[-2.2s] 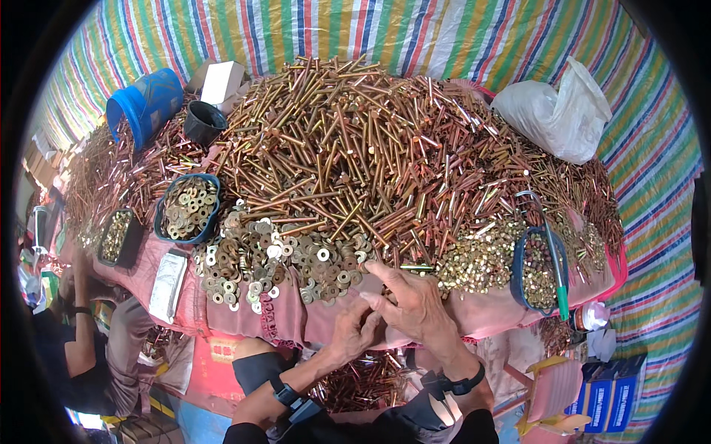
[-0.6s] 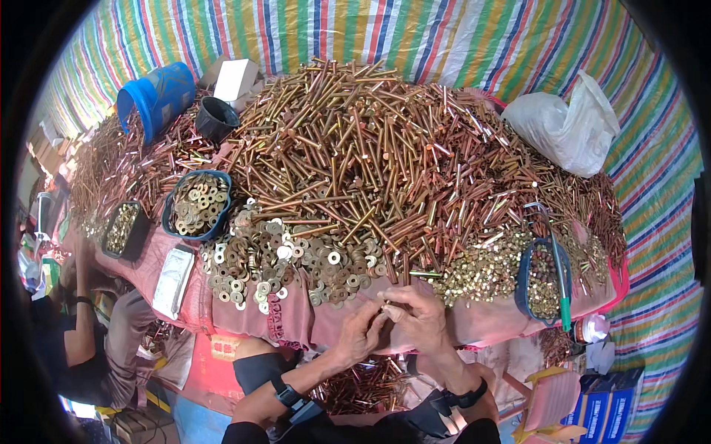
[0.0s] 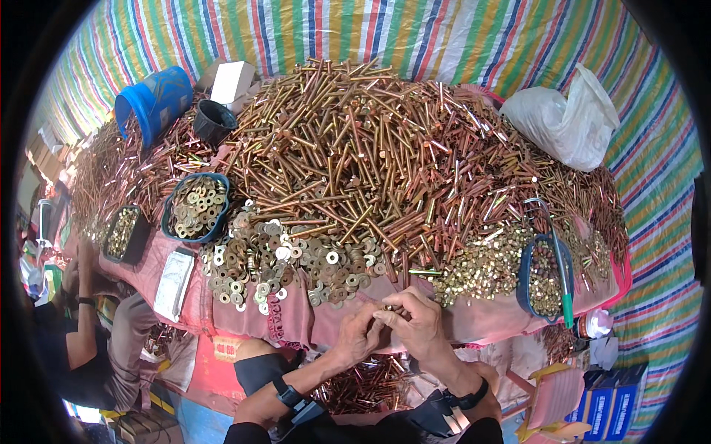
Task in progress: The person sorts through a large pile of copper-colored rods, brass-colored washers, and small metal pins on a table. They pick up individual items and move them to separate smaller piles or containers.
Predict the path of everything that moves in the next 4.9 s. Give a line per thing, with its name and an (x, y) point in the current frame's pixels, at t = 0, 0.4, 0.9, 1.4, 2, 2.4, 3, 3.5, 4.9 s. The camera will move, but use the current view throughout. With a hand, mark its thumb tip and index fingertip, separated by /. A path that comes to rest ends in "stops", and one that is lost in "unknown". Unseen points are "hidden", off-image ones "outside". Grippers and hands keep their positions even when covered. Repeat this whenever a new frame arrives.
copper-colored sleeved bolt: (386, 312) (383, 314) (384, 313) (380, 315) (403, 337) (399, 347) (397, 361) hidden hidden
brass-colored bolt: hidden hidden hidden hidden hidden hidden hidden (382, 238) (369, 304)
left hand: (383, 317)/(386, 307) (381, 318)/(381, 311) (379, 319)/(383, 309) (379, 320)/(380, 314) (397, 347)/(397, 335) (391, 349)/(398, 338) (391, 369)/(389, 353) (382, 336)/(383, 327) (372, 312)/(374, 305)
right hand: (380, 317)/(386, 301) (384, 319)/(384, 305) (376, 321)/(386, 303) (374, 324)/(384, 310) outside (472, 409)/(480, 423) (404, 267)/(415, 253) (385, 257)/(397, 254) (372, 299)/(380, 310)

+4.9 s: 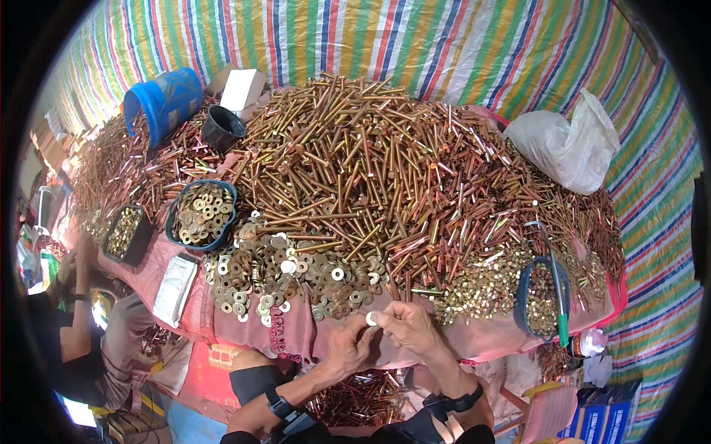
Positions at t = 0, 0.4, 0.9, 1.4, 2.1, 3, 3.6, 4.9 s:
copper-colored sleeve tube: hidden hidden (456, 272) (413, 297) (400, 303) (366, 315) (369, 318) (371, 320)
right hand: (375, 316)/(382, 327) (403, 291)/(412, 288) (453, 268)/(453, 273) (416, 293)/(434, 263) (394, 312)/(410, 285) (438, 301)/(442, 298) (418, 300)/(428, 302) (415, 315)/(418, 312)

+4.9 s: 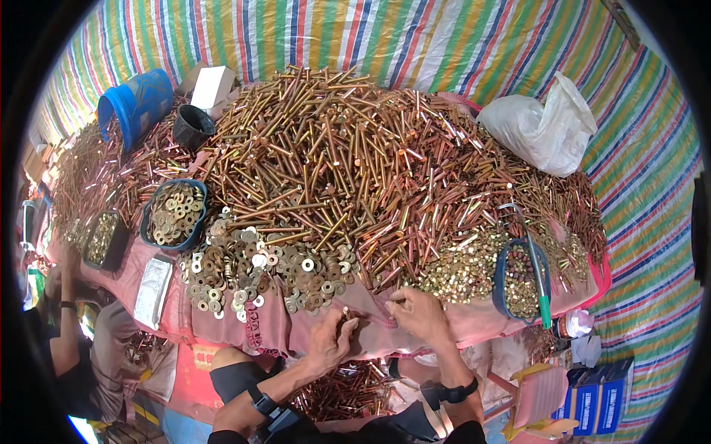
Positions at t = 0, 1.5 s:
small brass nut: (390, 305) (371, 299)
right hand: (390, 303)/(394, 299) (373, 301)/(365, 291)

